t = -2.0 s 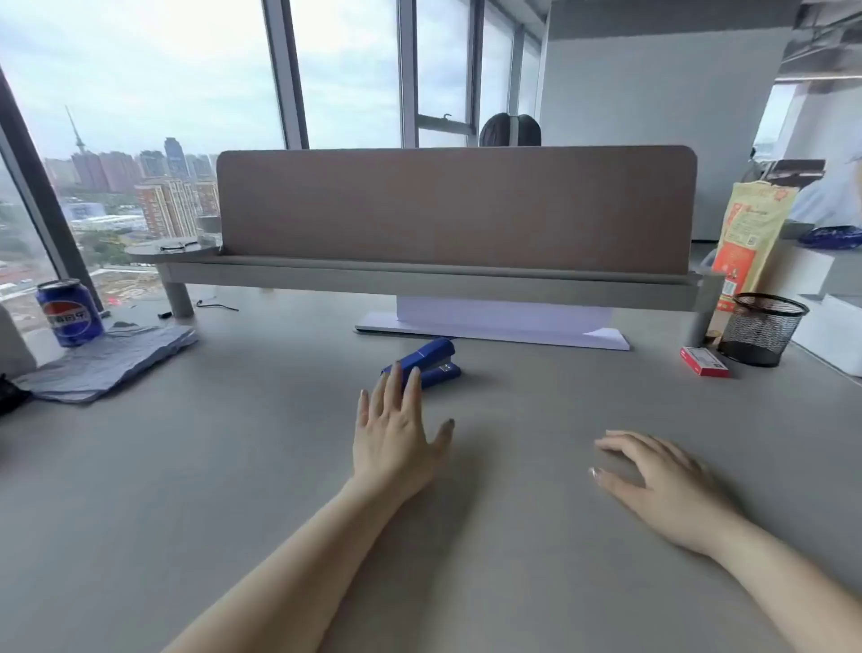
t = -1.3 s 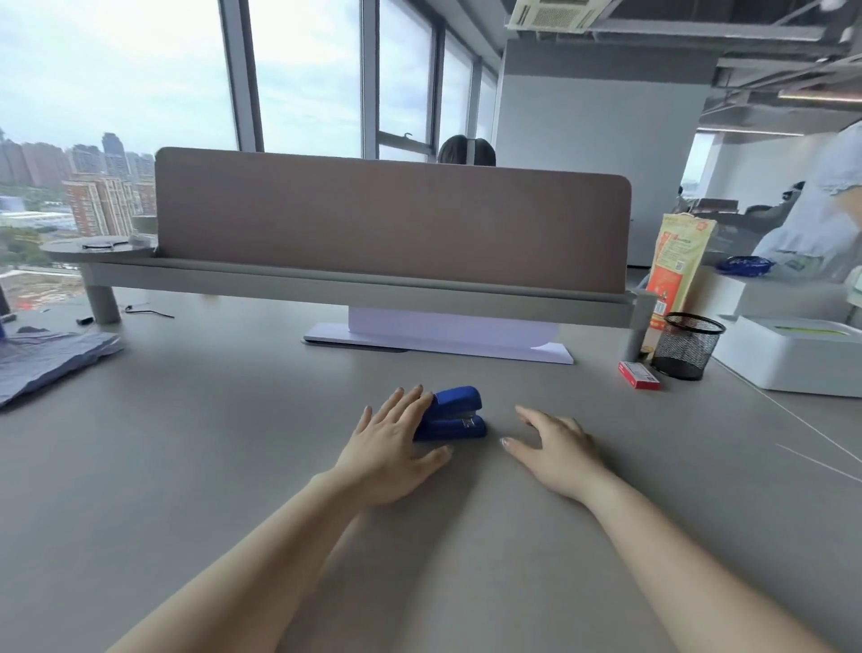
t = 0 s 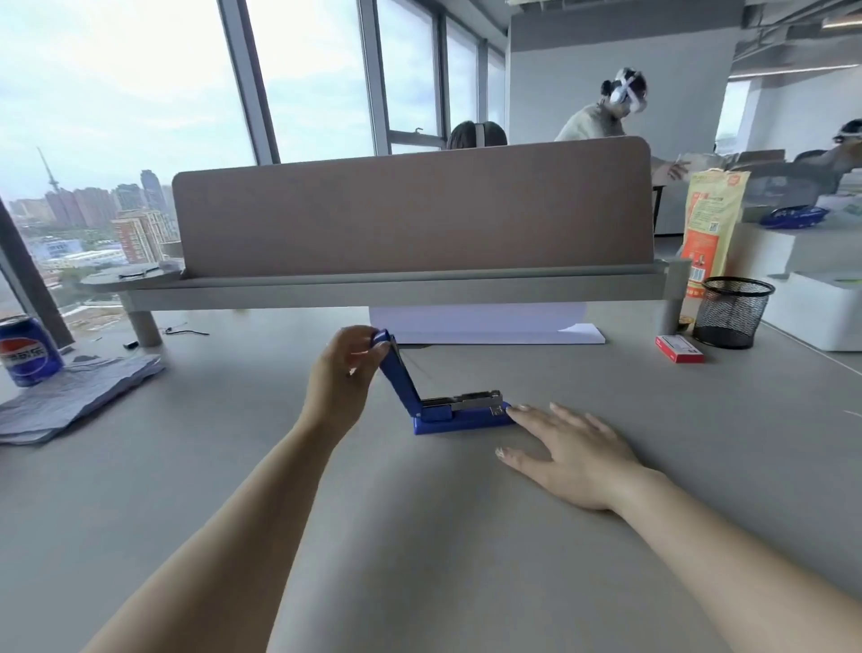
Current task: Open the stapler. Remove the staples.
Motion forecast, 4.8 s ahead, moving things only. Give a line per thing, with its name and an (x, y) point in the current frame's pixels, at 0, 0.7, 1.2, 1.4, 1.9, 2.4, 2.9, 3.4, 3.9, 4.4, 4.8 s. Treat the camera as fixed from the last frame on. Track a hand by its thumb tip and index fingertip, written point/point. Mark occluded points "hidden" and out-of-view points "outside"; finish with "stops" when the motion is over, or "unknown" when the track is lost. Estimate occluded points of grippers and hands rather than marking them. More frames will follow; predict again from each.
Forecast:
blue stapler: (442, 409) (420, 415) stops
red and white staple box: (679, 349) (679, 349) (679, 349) (679, 349) (676, 346) (707, 413) (724, 455) (717, 455) (703, 468) (688, 458) (692, 457)
left hand: (382, 345)/(383, 337) (355, 416)/(327, 381) (640, 425)/(620, 378) (663, 421)/(637, 389) (666, 419)/(638, 386) (668, 422)/(632, 392) (714, 483)/(686, 417) (704, 474)/(679, 406) (715, 478)/(695, 435) (687, 477)/(674, 437) (688, 479)/(678, 437)
right hand: (503, 450)/(507, 402) (510, 442)/(509, 401) (697, 456)/(706, 419) (724, 432)/(732, 410) (667, 357)/(678, 341) (697, 430)/(703, 397) (750, 480)/(725, 459) (737, 477)/(744, 432) (734, 494)/(728, 443) (765, 491)/(748, 445) (770, 453)/(752, 444)

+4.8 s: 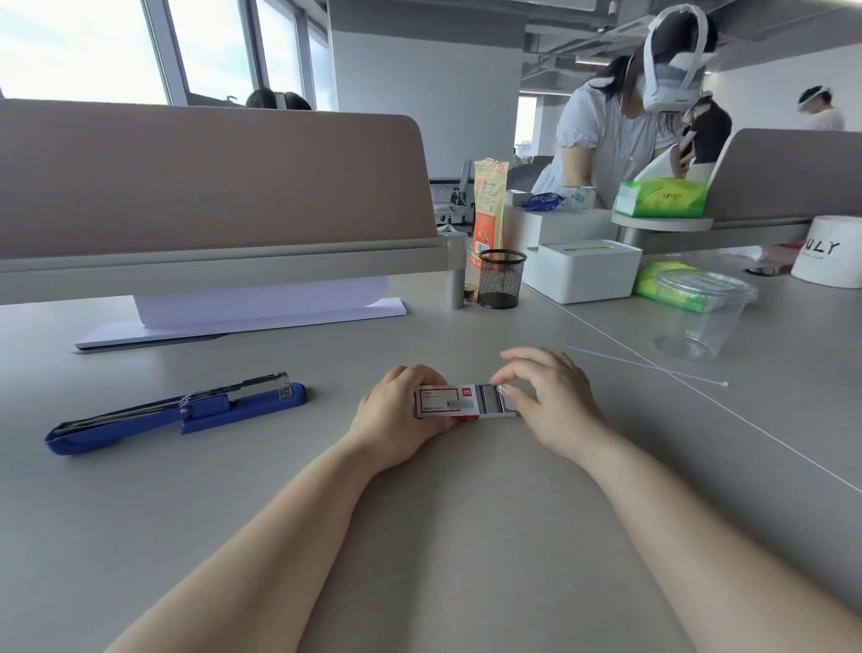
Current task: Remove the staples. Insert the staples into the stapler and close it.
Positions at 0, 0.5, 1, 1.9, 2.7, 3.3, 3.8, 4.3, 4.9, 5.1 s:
silver strip of staples: hidden hidden (499, 390) (500, 423) (500, 423) (498, 419) (308, 396) (251, 378) (247, 385) (244, 390)
left hand: (452, 420)/(444, 386) (454, 421)/(446, 385) (451, 410)/(440, 381) (439, 406)/(437, 382) (440, 402)/(439, 380) (418, 404)/(401, 375) (185, 427)/(169, 388) (182, 404)/(181, 388) (180, 410)/(175, 397) (181, 410)/(176, 397)
right hand: (505, 385)/(494, 381) (501, 387)/(487, 382) (505, 375)/(510, 384) (494, 378)/(483, 396) (480, 382)/(450, 398) (503, 425)/(493, 419) (313, 398)/(306, 396) (260, 378)/(255, 374) (255, 386)/(251, 380) (254, 391)/(249, 384)

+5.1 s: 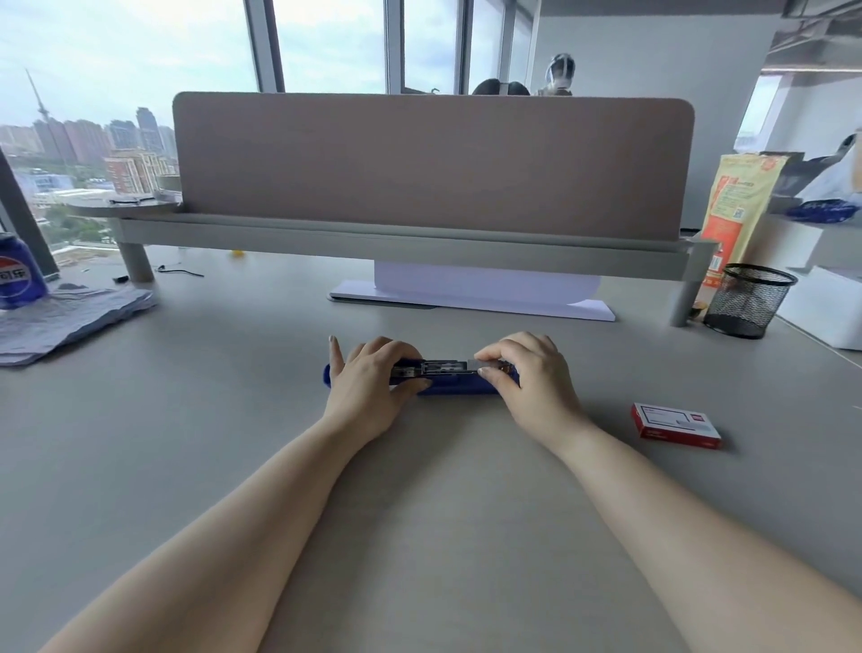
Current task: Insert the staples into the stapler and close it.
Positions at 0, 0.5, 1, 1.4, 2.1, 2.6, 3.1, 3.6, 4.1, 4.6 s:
blue stapler: (424, 377) (425, 376) (425, 374) (421, 376) (491, 364) (495, 373) (494, 372) (502, 375) (521, 336) (529, 299)
red and white staple box: (676, 425) (676, 425) (676, 425) (676, 425) (676, 425) (676, 425) (676, 425) (663, 423) (612, 361) (573, 320)
left hand: (423, 369)/(419, 356) (423, 371)/(420, 357) (423, 362)/(412, 347) (390, 360)/(336, 341) (501, 379)/(488, 324) (495, 396)/(498, 343) (501, 403)/(491, 341) (526, 406)/(490, 342) (533, 368)/(510, 313) (537, 333)/(521, 285)
right hand: (485, 368)/(481, 360) (481, 367)/(479, 358) (498, 370)/(493, 344) (499, 386)/(510, 354) (534, 393)/(554, 356) (529, 392)/(535, 342) (530, 407)/(541, 360) (629, 449)/(646, 402) (580, 373)/(596, 346) (548, 330)/(563, 310)

